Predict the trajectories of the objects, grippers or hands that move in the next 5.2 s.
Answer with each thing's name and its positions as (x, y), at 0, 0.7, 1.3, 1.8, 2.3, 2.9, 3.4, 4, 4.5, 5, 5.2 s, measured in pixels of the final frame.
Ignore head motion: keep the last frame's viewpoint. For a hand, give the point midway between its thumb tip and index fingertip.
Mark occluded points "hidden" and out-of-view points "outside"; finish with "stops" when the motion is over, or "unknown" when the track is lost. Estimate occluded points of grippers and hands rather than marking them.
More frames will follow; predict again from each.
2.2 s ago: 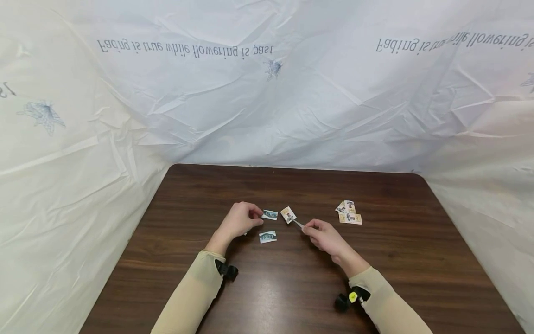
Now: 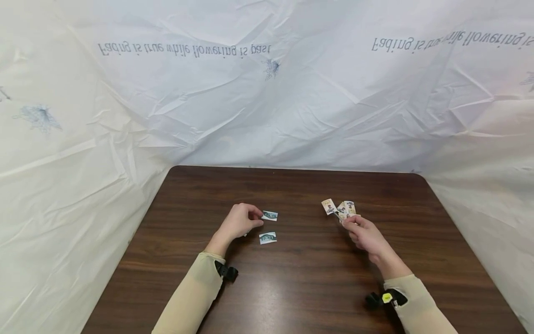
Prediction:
metal tweezers: (340, 215) (352, 216) (361, 218) (368, 220) (371, 221) (374, 220) (377, 222) (375, 222) (366, 222) (325, 217) (304, 217)
cream and orange postage stamp: (329, 206) (342, 205) (352, 205) (358, 208) (360, 212) stops
right hand: (347, 225) (359, 225) (368, 225) (374, 228) (377, 229) (380, 227) (384, 232) (383, 233) (371, 230) (333, 226) (312, 225)

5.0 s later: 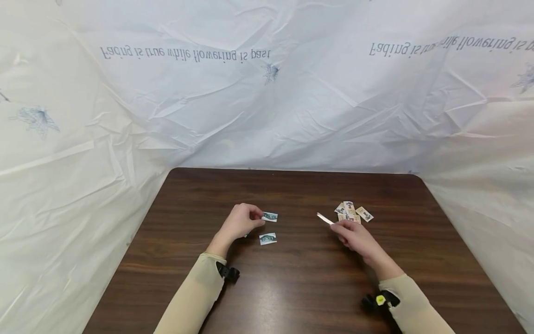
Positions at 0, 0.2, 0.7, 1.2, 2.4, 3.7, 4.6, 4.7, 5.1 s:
metal tweezers: (326, 220) (306, 221) (285, 218) (283, 218) (282, 219) (288, 210) stops
blue-green postage stamp: (270, 217) (270, 217) (271, 217) (271, 217) (271, 216) (275, 205) stops
right hand: (334, 229) (313, 229) (293, 225) (291, 226) (289, 224) (294, 216) (296, 218) stops

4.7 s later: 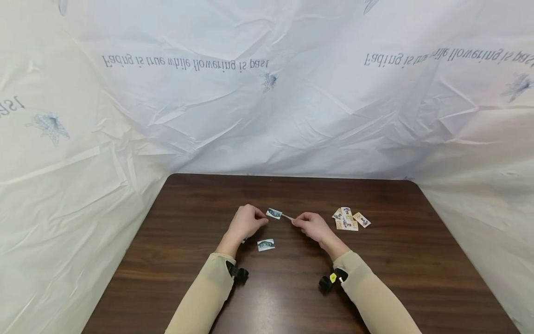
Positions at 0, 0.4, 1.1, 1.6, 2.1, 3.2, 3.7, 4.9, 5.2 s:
metal tweezers: (289, 217) (288, 218) (287, 223) (285, 236) (283, 243) stops
left hand: (268, 222) (269, 223) (268, 231) (265, 246) (261, 247) stops
right hand: (296, 224) (297, 225) (296, 231) (294, 241) (294, 248) (290, 255) stops

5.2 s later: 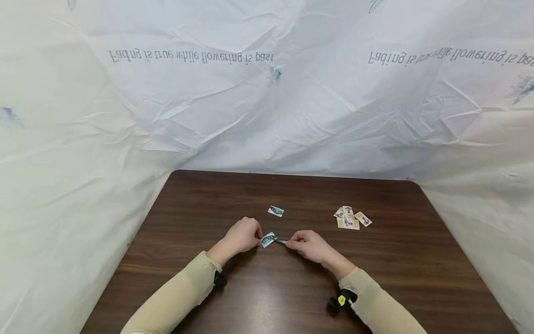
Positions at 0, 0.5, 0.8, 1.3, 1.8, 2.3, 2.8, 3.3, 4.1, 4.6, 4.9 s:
metal tweezers: (282, 241) (281, 240) (281, 240) (282, 241) (283, 239) (284, 228) (286, 222) (289, 220) (289, 222) (286, 226) (275, 232)
blue-green postage stamp: (268, 239) (267, 238) (267, 238) (268, 238) (269, 236) (270, 223) (273, 219) stops
left hand: (262, 245) (262, 243) (262, 242) (263, 242) (263, 240) (262, 236) (261, 235) (262, 238) (258, 235) (247, 233) (243, 232)
right hand: (290, 249) (289, 248) (289, 248) (290, 249) (291, 246) (290, 235) (292, 229) (295, 227) (298, 230) (293, 233) (283, 239)

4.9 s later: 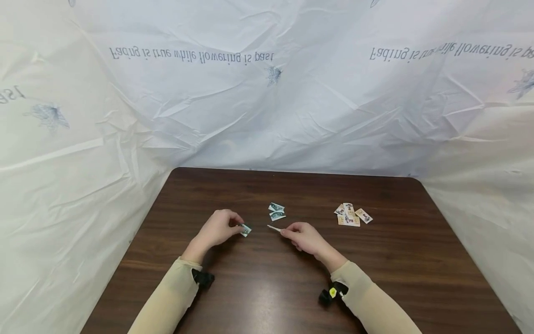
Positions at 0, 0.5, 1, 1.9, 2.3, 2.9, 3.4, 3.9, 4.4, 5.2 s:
metal tweezers: (275, 229) (258, 236) (256, 236) (253, 236) (253, 236) (253, 236) (251, 236) (251, 237) (252, 237) (256, 234)
right hand: (284, 236) (266, 243) (263, 244) (258, 244) (258, 247) (257, 246) (256, 245) (255, 245) (256, 245) (260, 242)

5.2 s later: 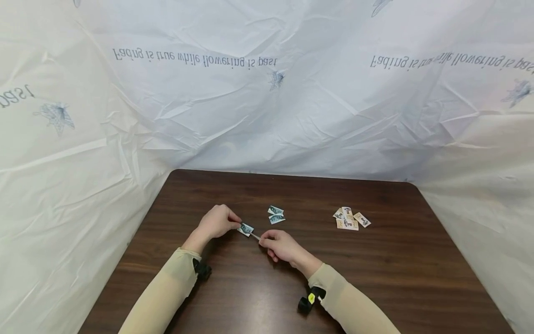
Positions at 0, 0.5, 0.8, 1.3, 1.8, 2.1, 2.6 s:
metal tweezers: (256, 238) (266, 233) (273, 229) (281, 225) (283, 226) (288, 230) (323, 225)
blue-green postage stamp: (246, 229) (257, 224) (263, 221) (271, 216) stops
left hand: (241, 226) (250, 222) (256, 220) (263, 220) stops
right hand: (260, 245) (271, 241) (277, 238) (285, 233) (287, 235) (295, 239) (329, 235)

